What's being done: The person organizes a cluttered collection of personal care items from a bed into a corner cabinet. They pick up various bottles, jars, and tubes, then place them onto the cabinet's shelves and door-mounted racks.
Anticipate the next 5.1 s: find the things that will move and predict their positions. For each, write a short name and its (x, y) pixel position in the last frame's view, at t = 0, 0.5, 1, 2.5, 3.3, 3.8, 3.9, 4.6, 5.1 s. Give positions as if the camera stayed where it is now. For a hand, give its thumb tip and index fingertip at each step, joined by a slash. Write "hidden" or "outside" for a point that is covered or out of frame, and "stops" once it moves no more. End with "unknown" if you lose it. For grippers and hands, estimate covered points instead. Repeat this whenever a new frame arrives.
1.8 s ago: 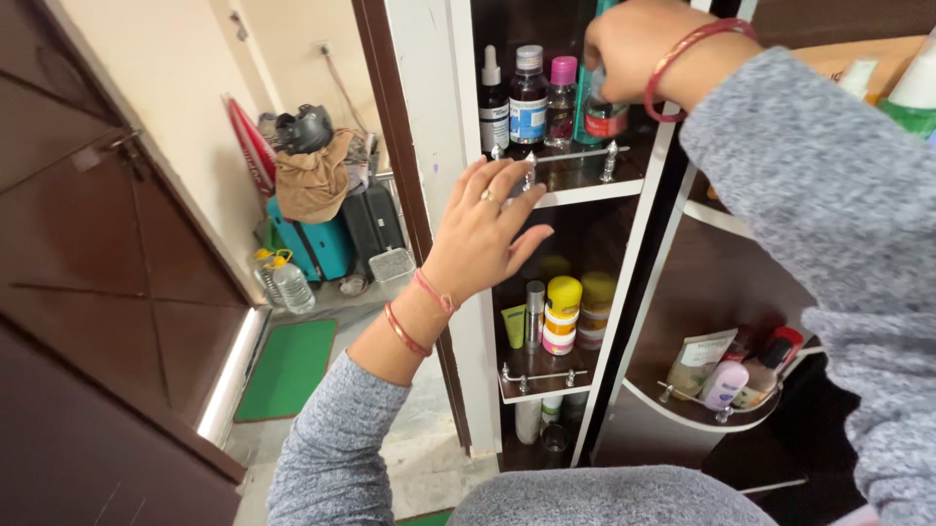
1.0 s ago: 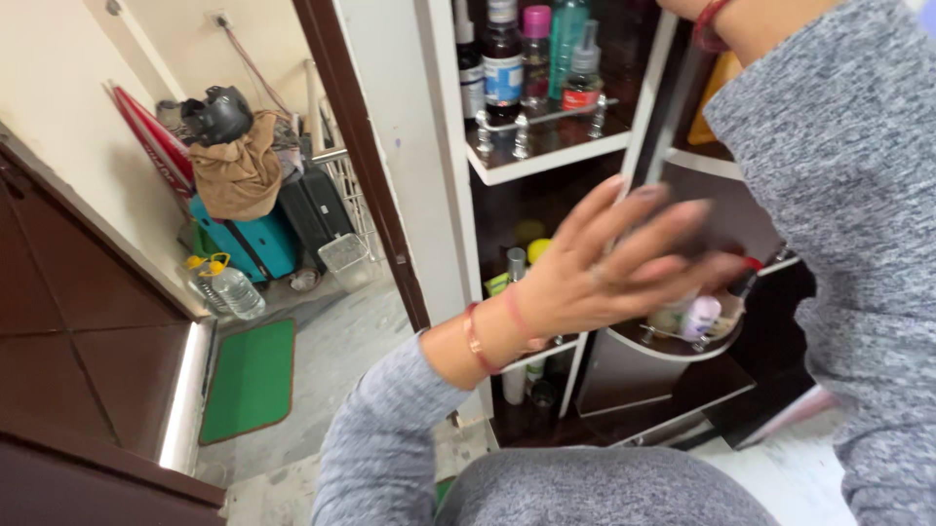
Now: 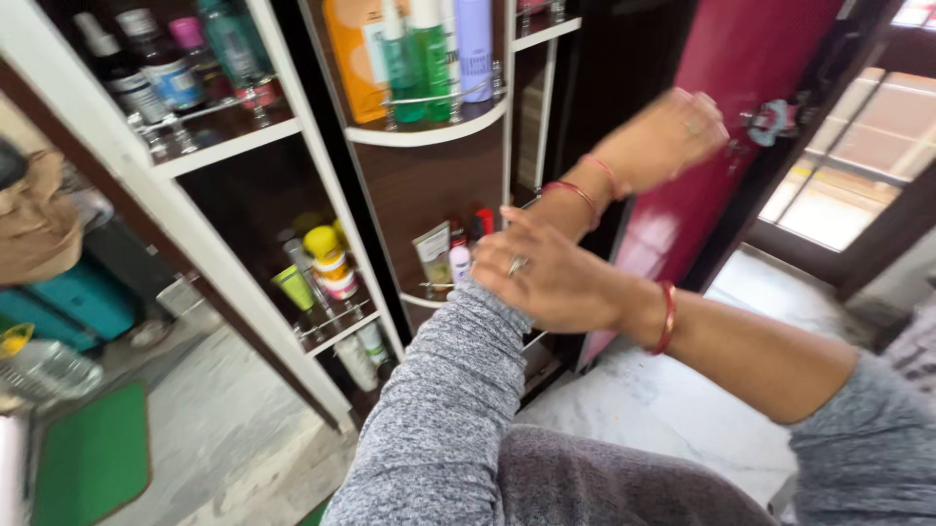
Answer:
left hand: (681, 158)/(719, 130) (658, 68)/(674, 61) (728, 340)/(751, 328) outside outside outside outside outside outside
right hand: (512, 304)/(468, 270) (521, 319)/(507, 295) outside outside outside outside outside outside outside

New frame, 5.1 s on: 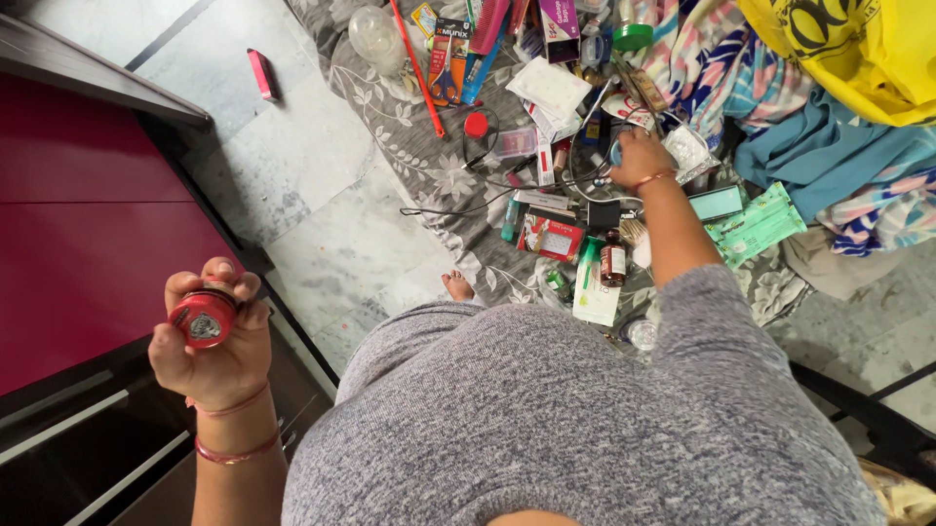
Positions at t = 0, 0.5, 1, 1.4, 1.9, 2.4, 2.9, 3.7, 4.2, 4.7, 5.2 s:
small jar with red lid: (205, 316) (260, 321) (379, 323) (259, 403) outside outside outside hidden hidden outside outside
cream jar with light blue lid: (616, 152) (673, 134) (398, 278) (239, 344) outside outside outside outside outside stops
left hand: (155, 331)/(198, 298) (221, 285)/(260, 294) (373, 276)/(398, 289) (220, 367)/(261, 368) outside outside outside outside outside outside outside
right hand: (613, 170)/(621, 137) (676, 138)/(684, 108) (419, 334)/(361, 244) (267, 392)/(189, 366) outside outside outside outside outside outside outside

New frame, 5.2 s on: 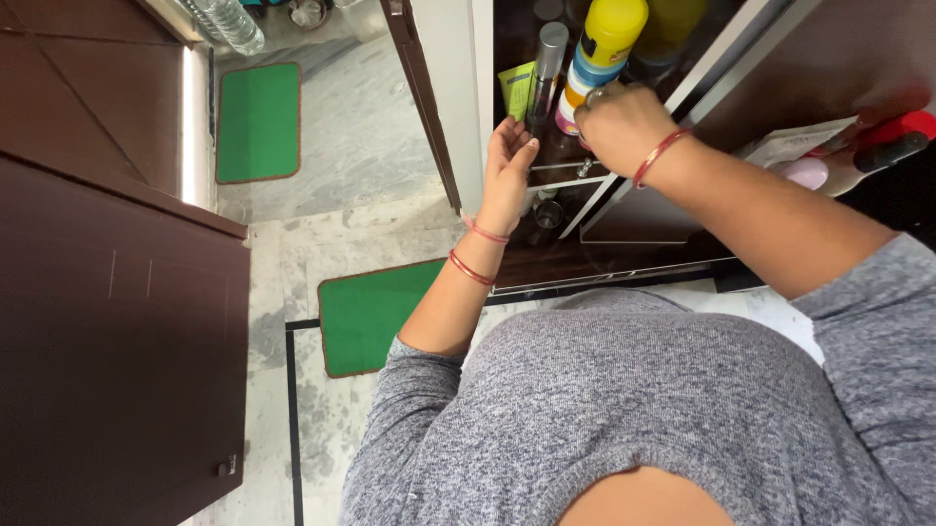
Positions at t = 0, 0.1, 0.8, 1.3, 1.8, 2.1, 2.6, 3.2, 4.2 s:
small jar with red lid: (572, 135) (575, 135) (595, 137) (595, 137) (595, 137) (595, 137) (595, 137) (595, 137) hidden
tall slim bottle with silver cap: (544, 76) (544, 76) (544, 76) (559, 50) (616, 193) (644, 227) (653, 241) (650, 238) hidden
lime green tube: (516, 91) (516, 91) (516, 91) (516, 91) (516, 91) (516, 91) (518, 90) (547, 87) (805, 127)
left hand: (533, 142)/(516, 115) (532, 146)/(514, 117) (546, 137)/(530, 100) (572, 52)/(544, 32) (624, 207)/(604, 179) (580, 155)/(557, 115) (547, 136)/(529, 108) (545, 135)/(546, 109) (926, 145)/outside
right hand: (594, 130)/(595, 122) (594, 135)/(596, 132) (598, 209)/(593, 194) (610, 241)/(615, 217) (604, 231)/(618, 175) (607, 244)/(620, 209) (617, 256)/(630, 226) (614, 254)/(628, 223) unknown

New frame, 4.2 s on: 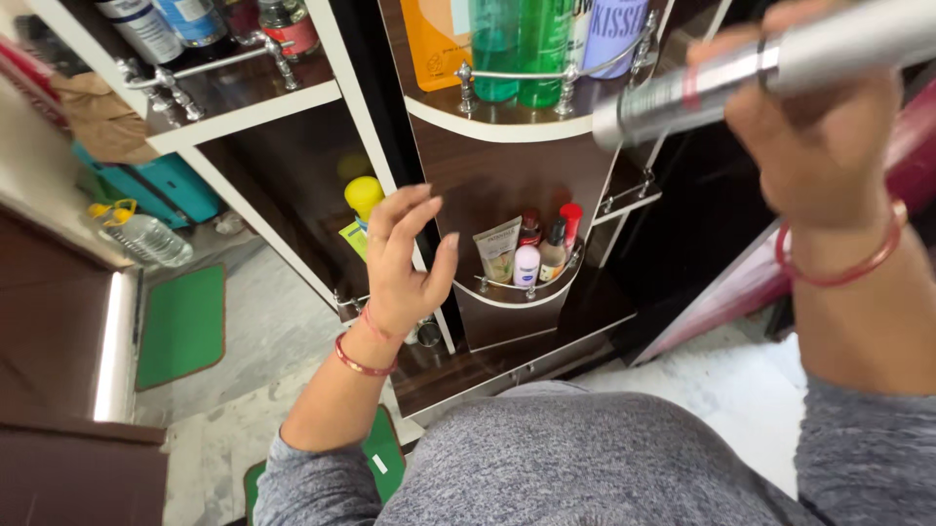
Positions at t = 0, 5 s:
tall slim bottle with silver cap: (760, 73) outside
teal spray bottle with white nozzle: (496, 44) outside
left hand: (449, 231)/(433, 200) outside
right hand: (738, 96)/(743, 45) outside

